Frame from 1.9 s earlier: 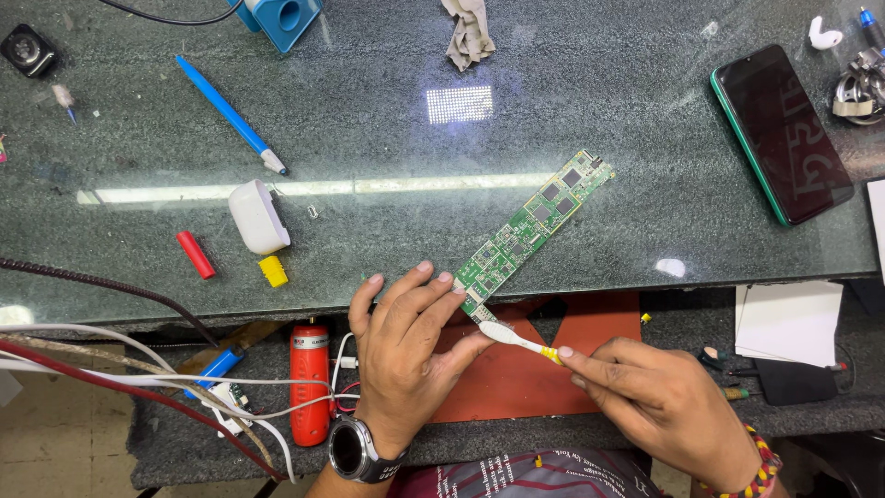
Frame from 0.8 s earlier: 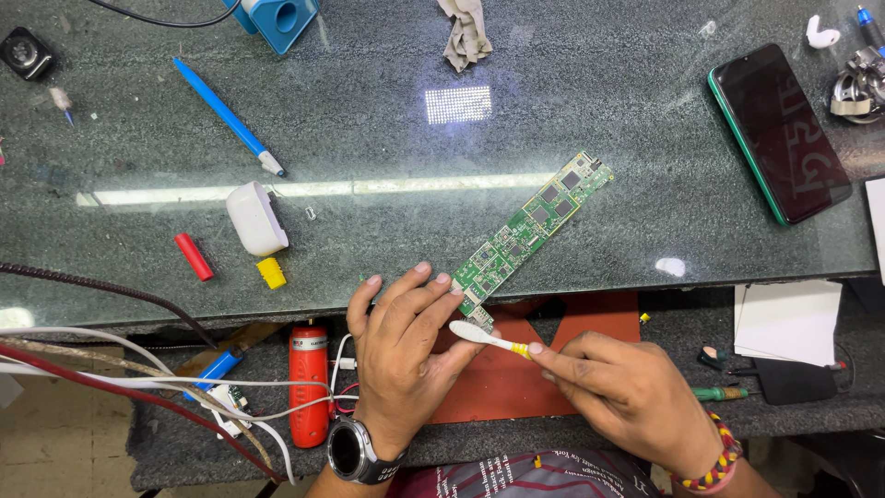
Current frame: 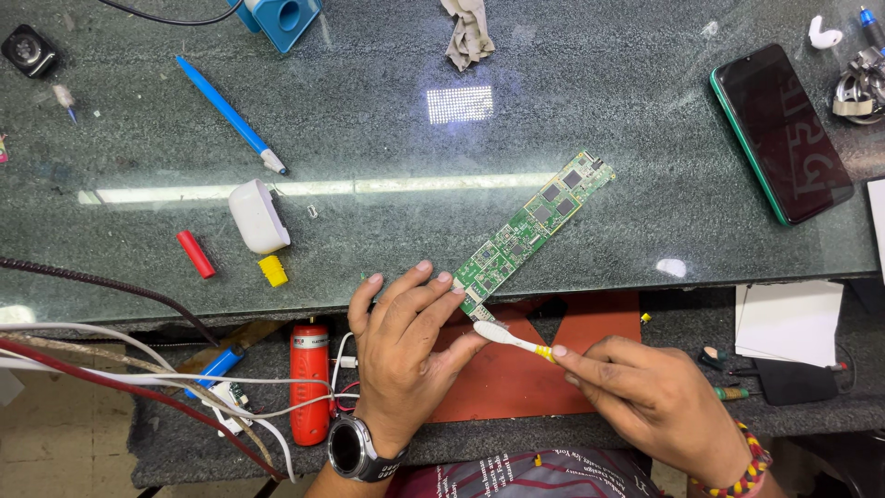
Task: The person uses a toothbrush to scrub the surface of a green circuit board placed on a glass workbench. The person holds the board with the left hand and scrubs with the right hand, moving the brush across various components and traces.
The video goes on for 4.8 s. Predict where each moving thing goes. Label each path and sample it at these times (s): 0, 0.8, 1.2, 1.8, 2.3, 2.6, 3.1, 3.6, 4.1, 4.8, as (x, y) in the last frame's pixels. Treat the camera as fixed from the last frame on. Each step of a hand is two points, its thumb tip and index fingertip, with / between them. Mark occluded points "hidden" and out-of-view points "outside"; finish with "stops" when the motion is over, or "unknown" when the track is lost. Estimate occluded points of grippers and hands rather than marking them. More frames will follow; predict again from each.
white and yellow toothbrush: (546, 353) (544, 353) (530, 345) (552, 351) (542, 352) (537, 345) (518, 329) (529, 340) (514, 328) (518, 330)
left hand: (482, 337)/(460, 294) (483, 336)/(459, 293) (480, 336)/(458, 294) (485, 336)/(459, 293) (483, 335)/(459, 294) (488, 339)/(446, 281) (492, 339)/(420, 270) (492, 340)/(415, 268) stops
right hand: (582, 387)/(555, 348) (582, 389)/(555, 350) (568, 382)/(539, 345) (591, 387)/(563, 348) (579, 388)/(551, 349) (574, 378)/(550, 342) (553, 368)/(529, 330) (567, 377)/(542, 337) (552, 363)/(529, 328) (557, 367)/(535, 329)

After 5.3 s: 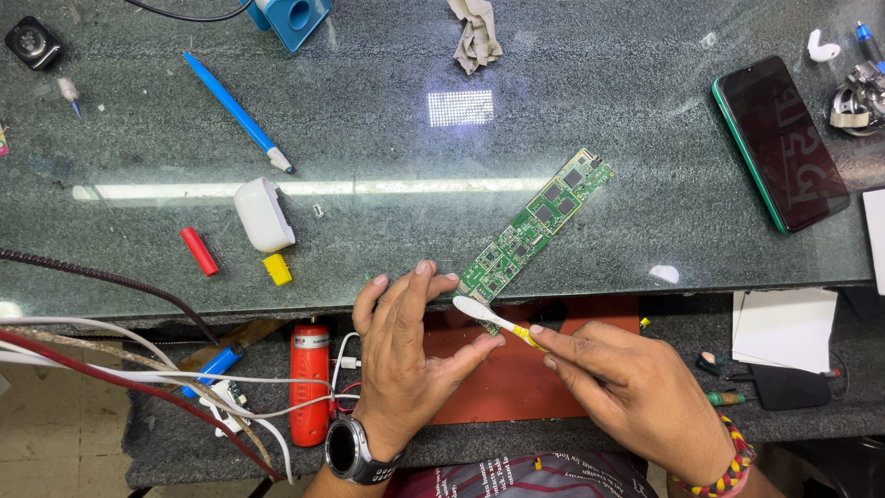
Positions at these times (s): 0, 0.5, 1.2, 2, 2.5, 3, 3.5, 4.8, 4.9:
white and yellow toothbrush: (523, 332) (524, 333) (525, 333) (527, 324) (533, 316) (574, 286) (555, 301) (556, 297) (572, 282)
right hand: (558, 368)/(536, 328) (559, 370)/(537, 330) (559, 371)/(537, 329) (563, 358)/(542, 320) (569, 347)/(550, 310) (597, 329)/(583, 288) (587, 338)/(574, 298) (589, 333)/(576, 292) (593, 326)/(584, 286)

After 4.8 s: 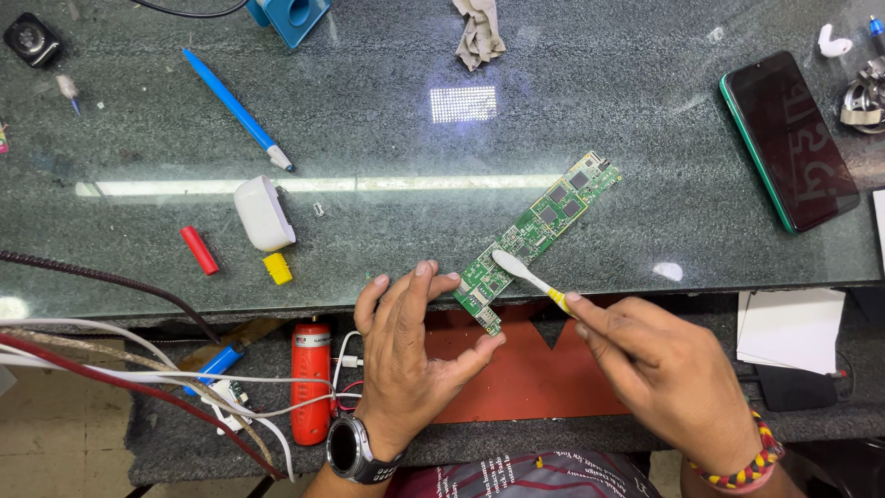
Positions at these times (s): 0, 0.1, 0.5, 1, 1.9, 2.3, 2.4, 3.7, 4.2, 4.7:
white and yellow toothbrush: (557, 296) (573, 281) (573, 281) (571, 283) (572, 283) (571, 284) (585, 275) (581, 279) (575, 275) (585, 263)
right hand: (591, 332)/(577, 291) (595, 325)/(585, 285) (596, 322)/(590, 280) (593, 322)/(588, 281) (593, 323)/(587, 281) (594, 323)/(588, 280) (602, 316)/(596, 274) (601, 319)/(595, 278) (603, 309)/(595, 273) (604, 301)/(597, 263)

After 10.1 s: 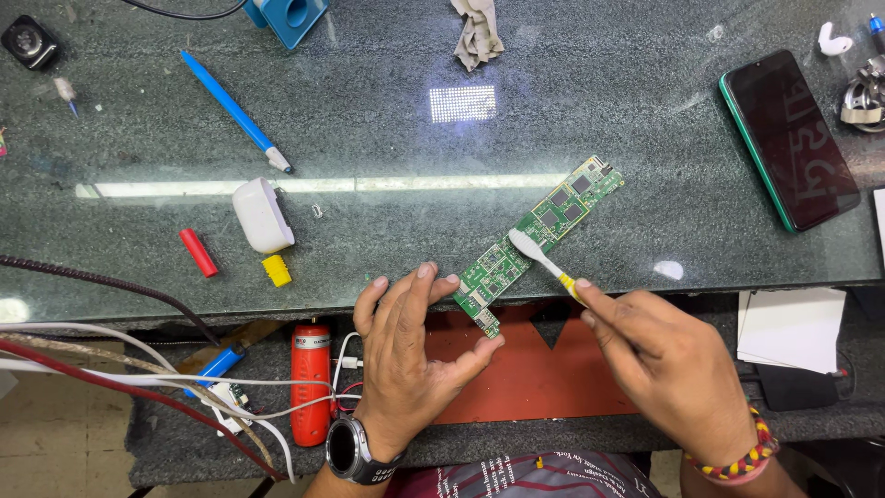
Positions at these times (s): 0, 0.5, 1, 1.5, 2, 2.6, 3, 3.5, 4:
white and yellow toothbrush: (568, 282) (590, 262) (546, 295) (564, 271) (568, 284) (608, 252) (594, 251) (584, 275) (591, 266)
green circuit board: (536, 237) (535, 238) (535, 240) (542, 243) (545, 246) (572, 238) (571, 230) stops
left hand: (496, 344)/(424, 269) (496, 345)/(424, 270) (494, 344)/(424, 271) (496, 344)/(430, 276) (497, 346)/(440, 280) (506, 330)/(481, 246) (520, 326)/(501, 227) (517, 317)/(501, 241) (509, 315)/(497, 275)
right hand: (598, 320)/(588, 279) (605, 305)/(601, 264) (583, 329)/(565, 288) (603, 314)/(575, 273) (602, 325)/(582, 283) (638, 295)/(620, 255) (617, 293)/(603, 253) (623, 313)/(601, 272) (621, 313)/(602, 268)

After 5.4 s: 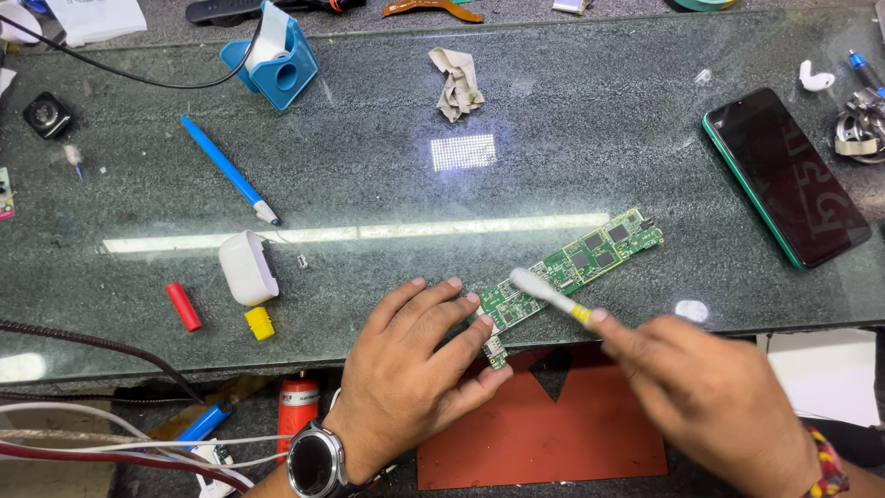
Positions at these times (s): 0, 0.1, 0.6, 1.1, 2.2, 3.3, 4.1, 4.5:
white and yellow toothbrush: (582, 314) (574, 325) (573, 330) (601, 296) (582, 323) (596, 300) stops
right hand: (622, 368)/(592, 318) (621, 367)/(589, 318) (619, 371)/(590, 324) (633, 357)/(609, 306) (625, 370)/(597, 321) (634, 358)/(609, 309) (637, 352)/(611, 306) (633, 358)/(605, 309)

